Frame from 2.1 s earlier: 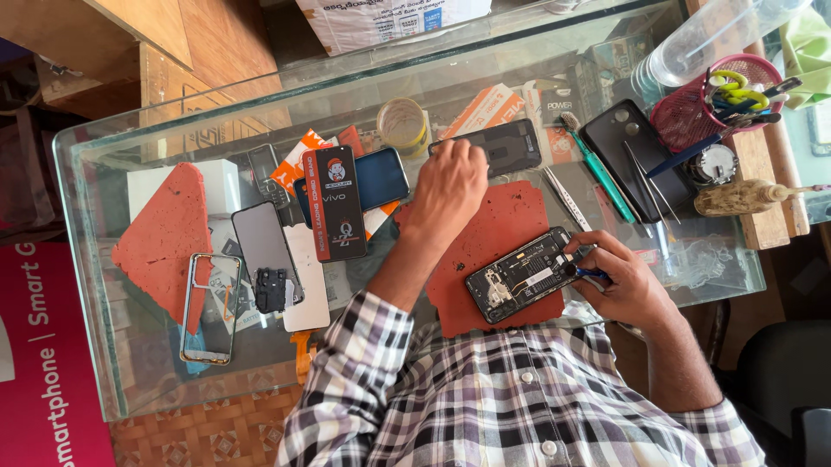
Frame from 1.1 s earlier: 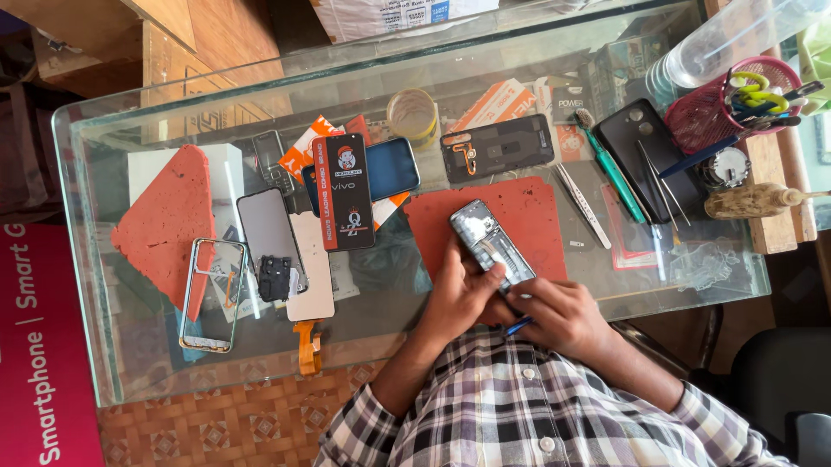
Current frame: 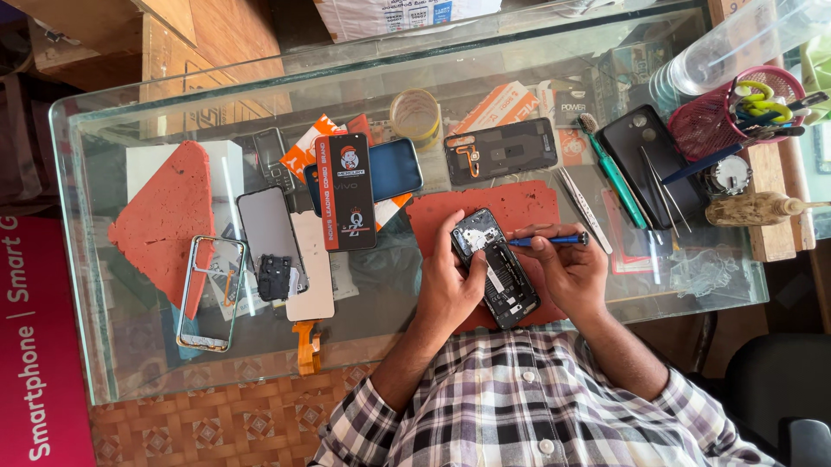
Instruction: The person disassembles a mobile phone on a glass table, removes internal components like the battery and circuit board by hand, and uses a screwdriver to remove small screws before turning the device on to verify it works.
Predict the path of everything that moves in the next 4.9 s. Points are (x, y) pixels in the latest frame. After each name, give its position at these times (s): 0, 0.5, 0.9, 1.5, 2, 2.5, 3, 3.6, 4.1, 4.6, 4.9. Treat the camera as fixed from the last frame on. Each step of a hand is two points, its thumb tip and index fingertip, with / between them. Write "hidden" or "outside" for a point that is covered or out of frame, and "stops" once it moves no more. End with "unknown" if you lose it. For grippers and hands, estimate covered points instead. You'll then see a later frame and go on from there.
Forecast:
opened black phone with exposed internals: (495, 267) (494, 269) (495, 270) (499, 271) (499, 270) (496, 271) (493, 271) (494, 270) (494, 280) (478, 258) (487, 267)
small blue screwdriver: (548, 240) (531, 222) (525, 209) (521, 206) (534, 199) (542, 200) (550, 201) (540, 188) (503, 280) (562, 225) (599, 191)
small silver metal shield plate: (478, 239) (478, 239) (478, 239) (478, 239) (478, 239) (475, 238) (512, 181) (512, 154) stops
left hand: (481, 252)/(461, 212) (485, 254)/(461, 215) (487, 258)/(462, 218) (486, 253)/(463, 217) (486, 255)/(463, 220) (484, 253)/(462, 222) (437, 226)/(457, 224) (440, 237)/(440, 218) (424, 248)/(432, 238) (473, 260)/(477, 244) (478, 265)/(478, 245)
right hand: (539, 240)/(540, 233) (530, 215)/(523, 219) (521, 200)/(521, 211) (516, 196)/(518, 205) (531, 202)/(548, 167) (512, 241)/(497, 223) (548, 192)/(538, 175) (527, 196)/(536, 167) (492, 316)/(498, 235) (492, 278)/(511, 207) (604, 197)/(605, 178)

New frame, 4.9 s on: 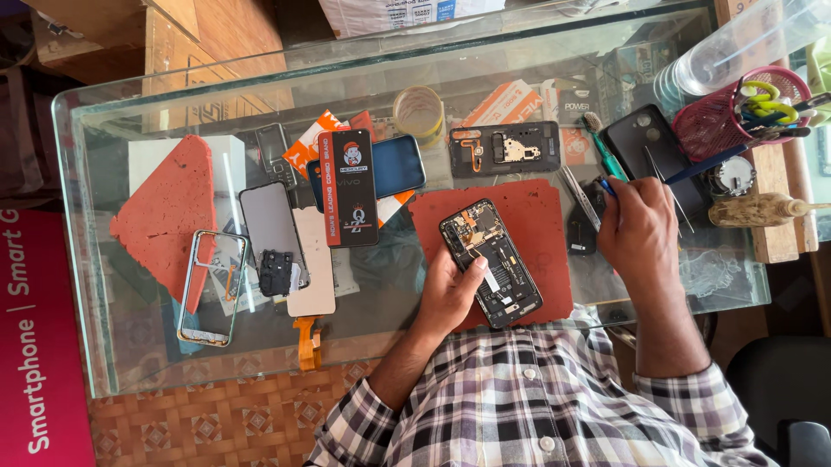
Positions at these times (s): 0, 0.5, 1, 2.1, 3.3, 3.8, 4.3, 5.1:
opened black phone with exposed internals: (491, 263) (497, 265) (497, 269) (501, 276) (500, 277) (498, 273) (497, 278) (498, 281)
small blue screwdriver: (606, 188) (620, 206) stops
left hand: (482, 261)/(482, 241) (494, 269)/(494, 248) (493, 266)/(494, 246) (497, 272)/(499, 255) (498, 274)/(499, 258) (490, 272)/(496, 243) (494, 282)/(491, 226) (490, 284)/(494, 230)
right hand: (610, 195)/(612, 176) (515, 250)/(516, 236) (515, 249)/(522, 236) (516, 253)/(516, 242) (503, 264)/(504, 250) (531, 253)/(537, 239) (483, 262)/(481, 222) (487, 261)/(490, 223)

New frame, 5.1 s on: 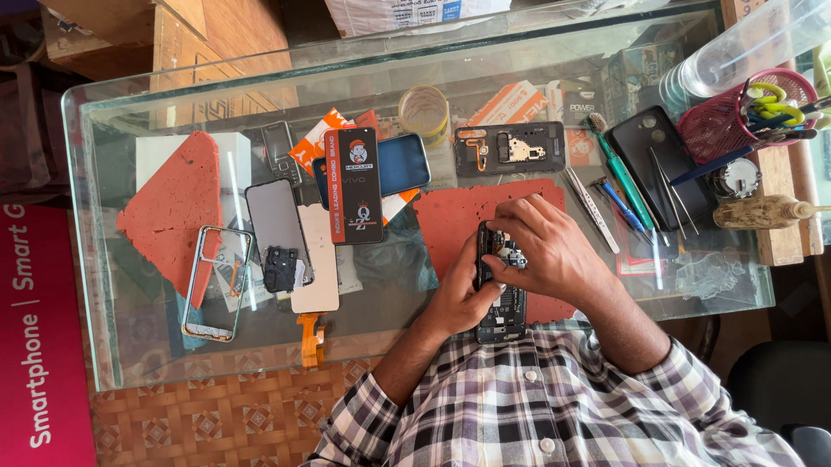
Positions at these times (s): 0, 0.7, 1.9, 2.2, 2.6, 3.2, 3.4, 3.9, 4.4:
opened black phone with exposed internals: (501, 282) (499, 280) (498, 276) (497, 276) (496, 274) (492, 271) (493, 270) (491, 263) (536, 198)
left hand: (492, 285)/(497, 231) (498, 282)/(496, 231) (493, 273)/(493, 242) (489, 272)/(488, 237) (489, 272)/(488, 233) (487, 267)/(488, 234) (488, 268)/(488, 233) (481, 261)/(478, 224) (477, 265)/(478, 216)
right hand: (490, 261)/(493, 223) (492, 252)/(489, 226) (492, 262)/(504, 239) (505, 258)/(502, 232) (507, 258)/(506, 243) (512, 252)/(505, 238) (511, 250)/(504, 238) (499, 259)/(501, 219) (527, 236)/(566, 186)

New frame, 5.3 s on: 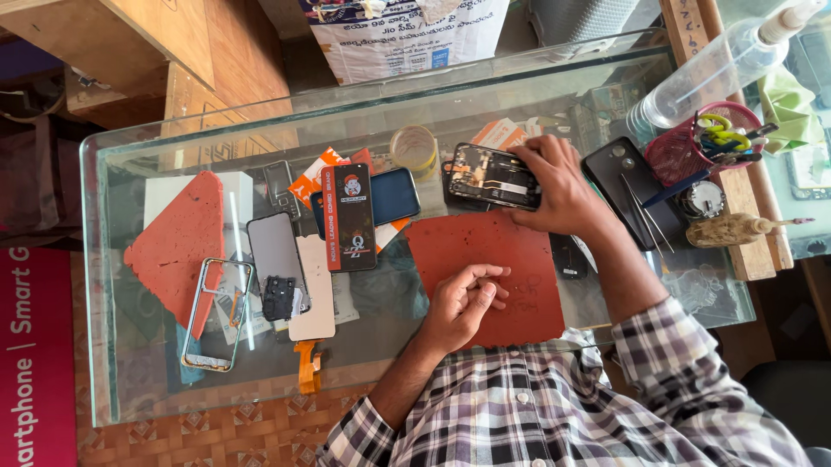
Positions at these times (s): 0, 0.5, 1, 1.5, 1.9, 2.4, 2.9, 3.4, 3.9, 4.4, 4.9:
opened black phone with exposed internals: (497, 176) (482, 178) (520, 129) (487, 176) (489, 177) stops
wide silver tweezers: (586, 253) (586, 253) (586, 253) (586, 253) (586, 253) (586, 253) (563, 219) (769, 170) (754, 151) hidden hidden
thin pointed metal tweezers: (648, 215) (648, 215) (648, 215) (648, 215) (648, 215) (648, 215) (648, 215) (648, 215) (648, 215) (648, 215) (634, 202)
left hand: (493, 287)/(502, 273) (492, 287)/(502, 273) (491, 287)/(502, 273) (491, 286)/(500, 272) (492, 287)/(501, 273) (492, 286)/(502, 272) (493, 287)/(504, 273) (491, 288)/(502, 274) (491, 286)/(501, 274) (489, 285)/(501, 271) (391, 223)/(355, 208)
right hand: (513, 216)/(515, 149) (507, 208)/(488, 147) (511, 183)/(531, 129) (515, 204)/(492, 145) (510, 208)/(492, 146) (514, 193)/(517, 136) (573, 238)/(584, 240) (776, 179)/(778, 172) (772, 156)/(779, 151) (708, 191)/(702, 186) (637, 226)/(646, 222)

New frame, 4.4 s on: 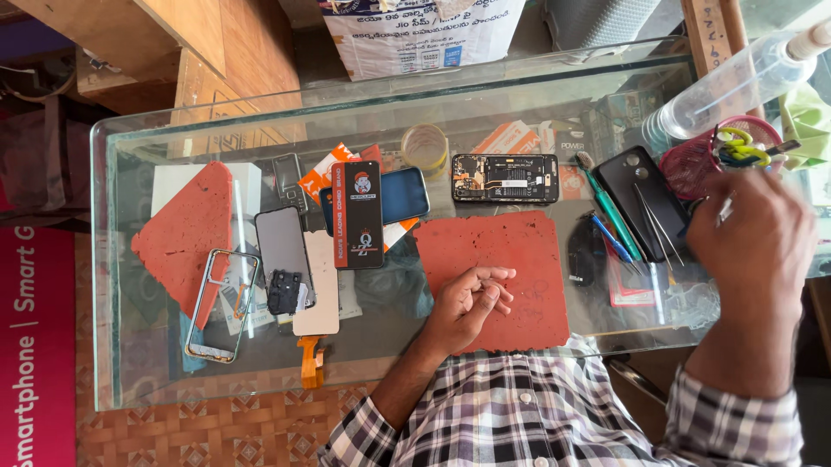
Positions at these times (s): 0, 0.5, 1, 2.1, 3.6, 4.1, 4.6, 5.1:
phone with red and black printed screen cover: (358, 214) (358, 214) (356, 216) (510, 276) (489, 288) (491, 293) (491, 292) (489, 278)
thin pointed metal tweezers: (658, 227) (645, 212) (628, 213) (613, 238) stops
left hand: (495, 289)/(507, 276) (400, 223)/(364, 206) (382, 217)/(330, 201) (529, 306)/(486, 257) (485, 255)/(482, 257) (491, 260)/(488, 257) (490, 258)/(488, 260) (490, 244)/(485, 243)
right hand: (722, 206)/(715, 201) (646, 237)/(655, 233) (629, 236)/(636, 230) (547, 268)/(557, 209) (512, 286)/(511, 294) (517, 291)/(514, 295) (513, 288)/(514, 295) (525, 274)/(511, 279)

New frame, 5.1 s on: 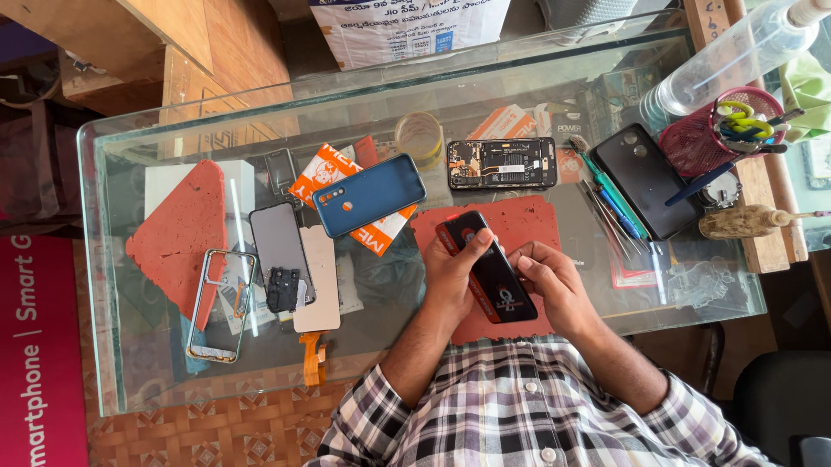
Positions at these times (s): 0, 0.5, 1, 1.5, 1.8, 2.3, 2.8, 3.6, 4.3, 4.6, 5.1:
phone with red and black printed screen cover: (487, 267) (492, 248) (494, 245) (482, 270) (485, 275) (486, 271) (487, 256) (490, 253) (484, 246) stops
left hand: (486, 233)/(481, 232) (428, 225)/(485, 209) (442, 230)/(498, 215) (477, 239)/(472, 239) (484, 243)/(476, 246) (486, 239)/(478, 239) (417, 231)/(462, 211) (442, 227)/(510, 216) (430, 223)/(502, 210) (435, 222)/(501, 211) (438, 225)/(504, 215)
right hand: (523, 262)/(509, 268) (510, 275)/(510, 244) (509, 277)/(517, 247) (509, 281)/(503, 272) (510, 268)/(509, 278) (514, 266)/(508, 275) (507, 279)/(500, 263) (509, 272)/(503, 257) (541, 266)/(531, 245) (519, 285)/(506, 253) (538, 257)/(529, 221)

